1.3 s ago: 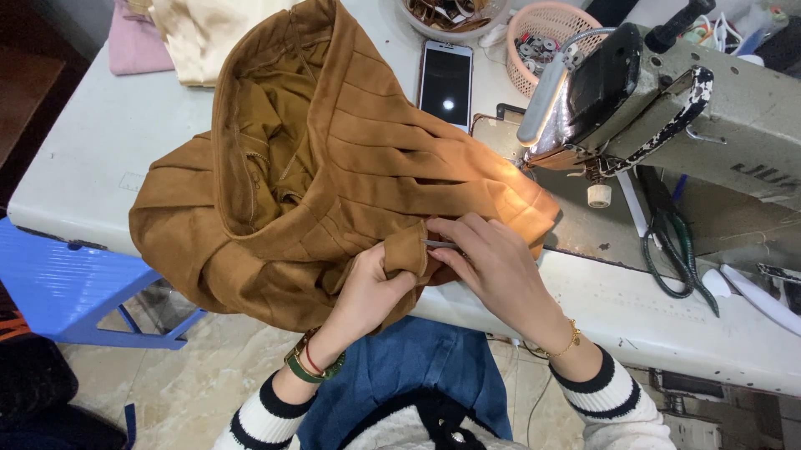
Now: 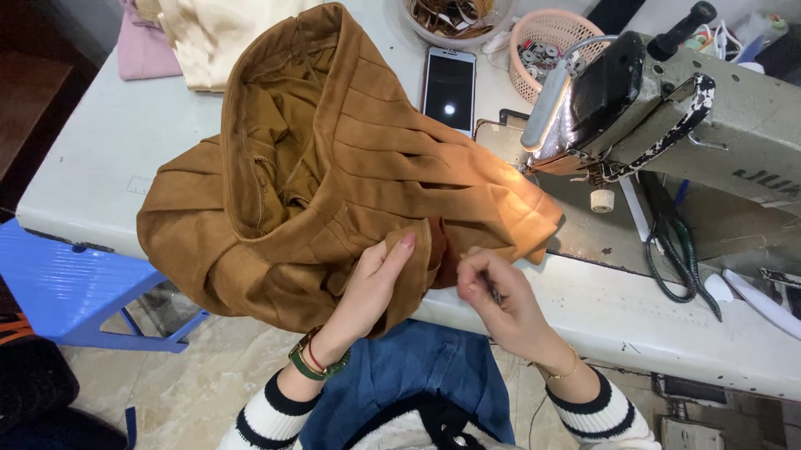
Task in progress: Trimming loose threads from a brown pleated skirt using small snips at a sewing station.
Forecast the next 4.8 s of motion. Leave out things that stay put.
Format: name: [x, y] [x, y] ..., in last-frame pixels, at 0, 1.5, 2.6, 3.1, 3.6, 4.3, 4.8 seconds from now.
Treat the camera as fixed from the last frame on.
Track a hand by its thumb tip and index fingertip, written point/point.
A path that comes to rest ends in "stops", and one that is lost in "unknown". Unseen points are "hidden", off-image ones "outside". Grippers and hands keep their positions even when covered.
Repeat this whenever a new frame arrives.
small metal thread snips: [492, 291] [448, 282] hidden [500, 229] [489, 320] [454, 238] [443, 226]
left hand: [404, 247]/[425, 254] [413, 212]/[424, 237] [458, 267]/[458, 251] [335, 296]/[340, 279] [395, 257]/[445, 263] [414, 211]/[401, 204] [418, 217]/[403, 210]
right hand: [460, 276]/[457, 286] [438, 228]/[437, 237] [473, 226]/[450, 209] [456, 244]/[458, 237] [459, 281]/[461, 281] [442, 239]/[455, 214] [432, 231]/[440, 200]

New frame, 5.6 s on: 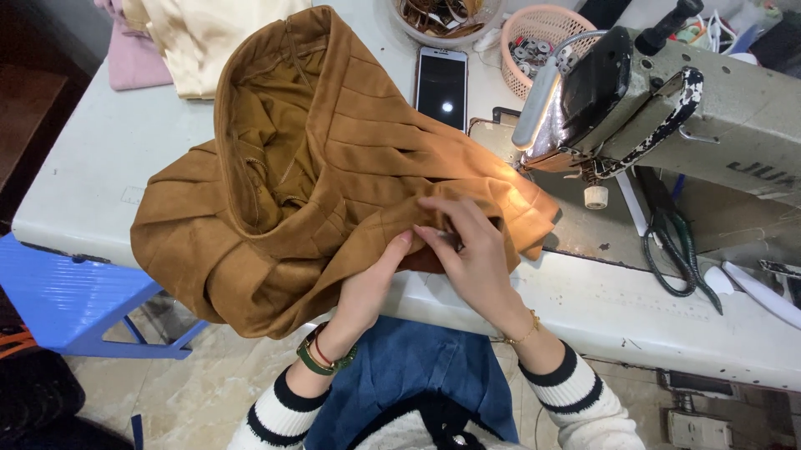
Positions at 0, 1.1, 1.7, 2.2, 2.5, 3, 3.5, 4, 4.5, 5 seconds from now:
small metal thread snips: [453, 240] [459, 291] [471, 266] [464, 258] [430, 199] [444, 232] [439, 232] stops
left hand: [419, 222]/[412, 209] [443, 258]/[417, 217] [427, 275]/[423, 246] [427, 275]/[395, 242] [406, 248]/[412, 260] [401, 229]/[417, 228] [405, 232]/[418, 230] [402, 233]/[415, 235] [412, 232]/[419, 228] [411, 232]/[417, 226]
right hand: [419, 228]/[425, 197] [442, 267]/[439, 278] [452, 270]/[450, 223] [463, 251]/[447, 229] [414, 207]/[424, 174] [436, 235]/[437, 214] [434, 237]/[435, 221] [432, 239]/[430, 229] stops

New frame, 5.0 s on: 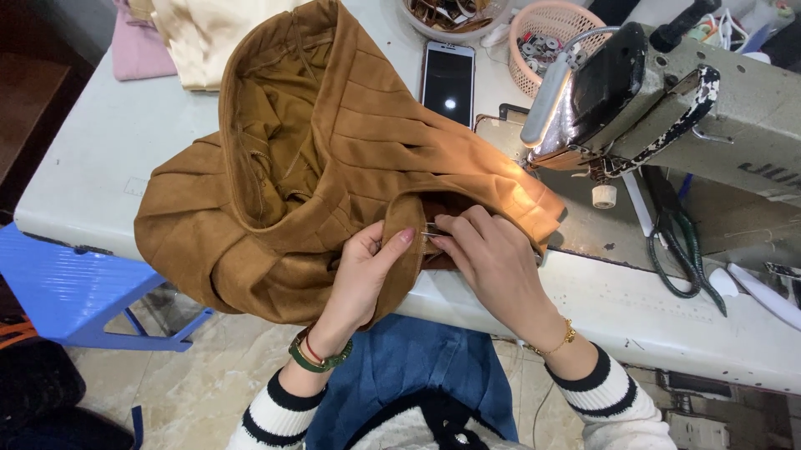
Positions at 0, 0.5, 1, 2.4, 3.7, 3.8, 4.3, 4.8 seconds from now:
small metal thread snips: [441, 231] [442, 232] [444, 234] [544, 287] [462, 233] stops
left hand: [417, 227]/[422, 221] [418, 229]/[424, 224] [417, 228]/[425, 225] [443, 322]/[487, 309] [434, 214]/[427, 200] [433, 219]/[425, 204] stops
right hand: [437, 237]/[436, 223] [439, 236]/[437, 223] [435, 237]/[438, 223] [517, 256]/[519, 253] [461, 238]/[437, 204] stops

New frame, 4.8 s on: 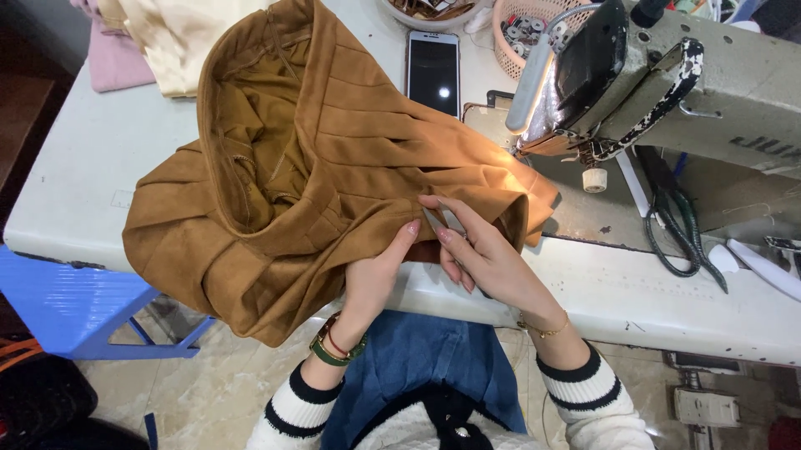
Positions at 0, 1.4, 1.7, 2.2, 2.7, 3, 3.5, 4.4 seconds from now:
small metal thread snips: [448, 229] [446, 231] [447, 231] [447, 230] [480, 229] [471, 237] [455, 223] [451, 226]
left hand: [418, 215]/[412, 203] [415, 218]/[411, 204] [417, 218]/[412, 203] [416, 217]/[412, 202] [444, 310]/[441, 274] [458, 278]/[436, 248] [411, 213]/[424, 211] [418, 205]/[427, 216]
right hand: [443, 229]/[422, 202] [441, 233]/[422, 205] [442, 233]/[424, 203] [442, 231]/[425, 202] [450, 234]/[457, 227] [444, 235]/[462, 249] [470, 227]/[454, 219] [453, 232]/[457, 244]

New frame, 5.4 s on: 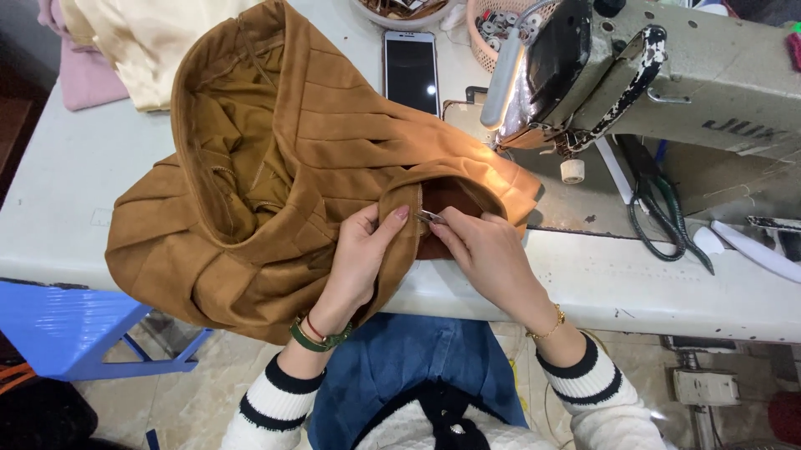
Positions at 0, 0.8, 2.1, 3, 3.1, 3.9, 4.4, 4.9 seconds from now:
small metal thread snips: [436, 219] [436, 220] [440, 222] [455, 230] [456, 230] [498, 246] [473, 226] [446, 220]
left hand: [404, 208]/[411, 210] [408, 207]/[413, 210] [407, 205]/[416, 209] [417, 213]/[424, 219] [416, 209]/[423, 215] [491, 365]/[479, 336] [403, 204]/[394, 195] [408, 193]/[401, 182]
right hand: [437, 225]/[443, 238] [440, 228]/[446, 241] [441, 228]/[440, 236] [430, 225]/[430, 236] [431, 224]/[431, 236] [485, 235]/[470, 223] [456, 227]/[458, 208] [449, 226]/[424, 196]

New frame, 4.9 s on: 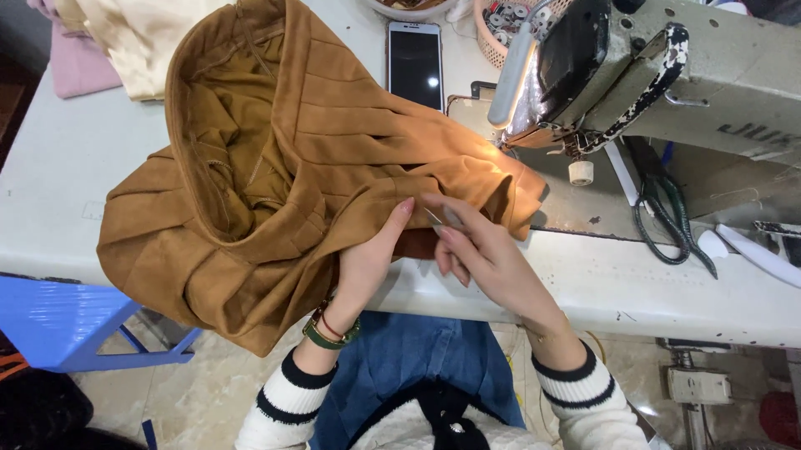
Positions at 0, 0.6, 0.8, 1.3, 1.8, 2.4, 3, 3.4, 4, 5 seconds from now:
left hand: [410, 195]/[402, 183] [416, 196]/[394, 184] [417, 197]/[394, 183] [420, 193]/[398, 183] [419, 195]/[396, 184] [421, 197]/[401, 186] [425, 216]/[410, 198] [424, 223]/[404, 197] [420, 216]/[403, 195] [418, 218]/[408, 194]
right hand: [450, 230]/[426, 199] [429, 218]/[413, 190] [430, 217]/[412, 189] [432, 215]/[415, 193] [430, 220]/[413, 194] [433, 214]/[416, 194] [423, 205]/[428, 201] [421, 222]/[422, 227] [432, 230]/[448, 208] [429, 220]/[440, 207]

